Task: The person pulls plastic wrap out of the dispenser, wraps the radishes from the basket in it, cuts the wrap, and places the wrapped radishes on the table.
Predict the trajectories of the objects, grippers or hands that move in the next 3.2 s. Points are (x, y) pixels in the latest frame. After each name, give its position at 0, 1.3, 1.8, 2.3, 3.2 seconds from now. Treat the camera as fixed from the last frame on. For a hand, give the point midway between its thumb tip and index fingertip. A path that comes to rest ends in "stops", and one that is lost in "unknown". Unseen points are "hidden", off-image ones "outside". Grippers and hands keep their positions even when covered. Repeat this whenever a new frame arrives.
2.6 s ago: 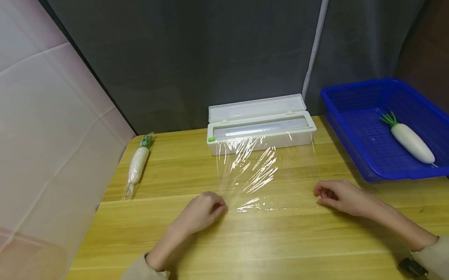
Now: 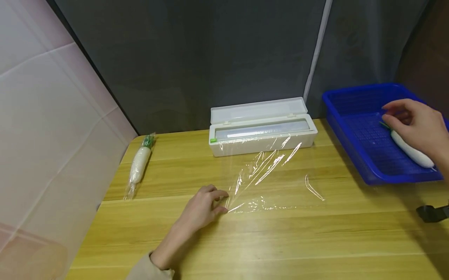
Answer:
white radish with green top: (410, 148) hidden hidden hidden (389, 97)

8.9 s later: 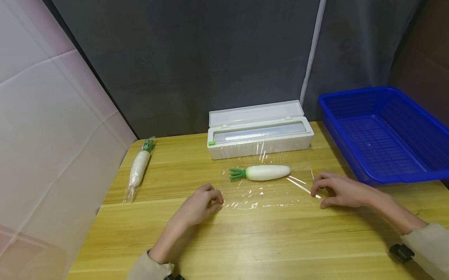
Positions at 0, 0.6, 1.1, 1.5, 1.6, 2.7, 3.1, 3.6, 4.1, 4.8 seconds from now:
clear plastic wrap sheet: (267, 174) (266, 172) (267, 167) (265, 162) (265, 162) (263, 159) (263, 157) (263, 158) (262, 160) (263, 162)
left hand: (212, 204) (210, 202) (209, 195) (206, 186) (206, 185) (204, 165) (204, 160) (207, 154) (207, 159) (209, 169)
right hand: (304, 202) (305, 193) (308, 180) (307, 164) (307, 162) (302, 148) (300, 144) (299, 144) (297, 151) (295, 163)

